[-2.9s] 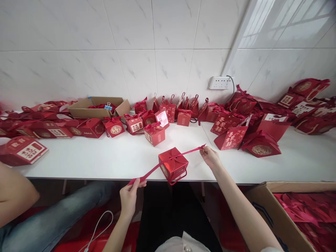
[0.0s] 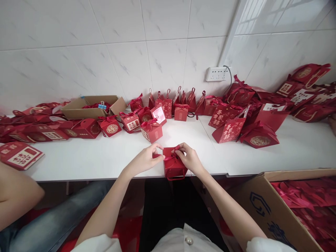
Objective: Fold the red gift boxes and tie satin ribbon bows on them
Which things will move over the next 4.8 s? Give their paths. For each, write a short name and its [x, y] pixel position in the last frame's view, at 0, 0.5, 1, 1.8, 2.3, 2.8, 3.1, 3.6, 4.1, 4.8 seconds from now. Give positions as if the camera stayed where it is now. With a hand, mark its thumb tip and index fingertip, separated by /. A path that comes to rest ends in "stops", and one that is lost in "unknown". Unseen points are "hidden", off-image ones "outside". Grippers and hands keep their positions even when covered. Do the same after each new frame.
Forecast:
left hand: [164, 156]/[163, 153] [166, 155]/[164, 159] [172, 147]/[171, 153] [163, 152]/[166, 155] [168, 142]/[172, 148] [169, 151]/[174, 152] [171, 151]/[175, 154] [171, 150]/[172, 154] [169, 149]/[170, 153] [164, 156]/[167, 158]
right hand: [176, 151]/[176, 151] [175, 151]/[171, 154] [175, 152]/[175, 149] [174, 151]/[171, 150] [173, 152]/[170, 155] [174, 152]/[172, 152] [174, 151]/[173, 152] [176, 152]/[175, 154] [176, 158]/[176, 158] [184, 156]/[182, 159]

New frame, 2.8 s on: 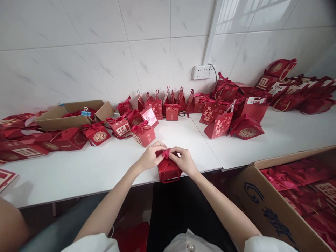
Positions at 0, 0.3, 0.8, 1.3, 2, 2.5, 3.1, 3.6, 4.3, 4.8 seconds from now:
left hand: [164, 154]/[169, 154] [166, 154]/[170, 156] [165, 153]/[167, 157] [164, 151]/[165, 156] [159, 160]/[162, 161] [159, 163]/[164, 165] [158, 167]/[164, 167] [161, 169]/[164, 169] [157, 166]/[157, 171] [162, 165]/[161, 170]
right hand: [169, 154]/[166, 155] [169, 153]/[168, 155] [171, 154]/[170, 156] [171, 161]/[171, 160] [179, 157]/[178, 160] [175, 152]/[173, 154] [158, 153]/[158, 153] [175, 164]/[176, 166] [182, 158]/[182, 164] [161, 160]/[158, 164]

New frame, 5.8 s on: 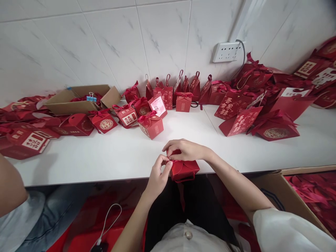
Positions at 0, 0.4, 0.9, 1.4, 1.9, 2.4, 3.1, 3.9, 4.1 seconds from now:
red gift box with satin ribbon and cord handle: [184, 168] [181, 164] [180, 162] [181, 161] [182, 161] [182, 161] [184, 165] [184, 162] [183, 162]
left hand: [171, 160]/[169, 165] [169, 162]/[168, 168] [168, 161]/[165, 172] [169, 160]/[165, 169] [168, 157]/[164, 166] [184, 129]/[183, 130] [181, 159]/[182, 157] [180, 155]/[180, 156] [174, 153]/[174, 150]
right hand: [171, 158]/[169, 162] [174, 147]/[171, 150] [184, 141]/[186, 140] [191, 153]/[196, 161] [199, 155]/[203, 162] [204, 156]/[197, 162] [188, 179]/[187, 194] [193, 176]/[192, 193] [208, 174]/[203, 185]

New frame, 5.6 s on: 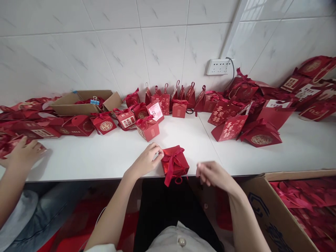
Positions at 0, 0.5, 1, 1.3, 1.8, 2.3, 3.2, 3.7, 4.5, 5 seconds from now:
left hand: [162, 154]/[163, 157] [164, 156]/[160, 160] [157, 154]/[156, 159] [158, 155]/[157, 160] [171, 155]/[173, 156] [171, 153]/[173, 154] [163, 150]/[157, 159] [160, 150]/[159, 158] [164, 149]/[160, 157] [164, 148]/[160, 155]
right hand: [191, 163]/[194, 177] [180, 147]/[183, 154] [179, 148]/[182, 157] [182, 147]/[183, 156] [181, 163]/[178, 164] [183, 168]/[176, 171] [176, 145]/[183, 153] [183, 150]/[185, 158] [171, 169]/[164, 171] [170, 169]/[165, 172]

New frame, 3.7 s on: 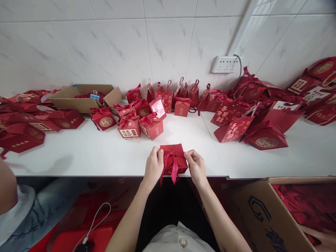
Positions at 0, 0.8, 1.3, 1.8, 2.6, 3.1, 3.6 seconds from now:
red gift box with satin ribbon and cord handle: [173, 160] [175, 158] [175, 156] [177, 159] [177, 159] [182, 166] [233, 193]
left hand: [162, 150]/[160, 157] [166, 148]/[161, 156] [166, 147]/[161, 155] [167, 147]/[163, 154] [164, 150]/[162, 159] [169, 156]/[168, 162] [230, 210]/[227, 217]
right hand: [185, 151]/[187, 159] [173, 170]/[165, 172] [172, 170]/[166, 172] [201, 155]/[197, 158] [189, 158]/[189, 151] [188, 180]/[194, 147] [224, 208]/[266, 176]

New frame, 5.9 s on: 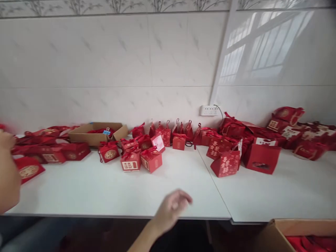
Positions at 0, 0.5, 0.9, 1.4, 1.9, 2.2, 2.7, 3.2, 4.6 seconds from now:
red gift box with gold characters and satin ribbon: [151, 160] [153, 161] [171, 195] [173, 198] [184, 192] [175, 190] [174, 191] [167, 186] [162, 199]
left hand: [185, 200]/[189, 200] [156, 164]/[146, 148] [164, 207]/[164, 171] [163, 190]/[157, 201] [151, 189]/[144, 197] [129, 172]/[128, 177] [159, 165]/[159, 168] [161, 176]/[163, 173] [162, 143]/[161, 136]

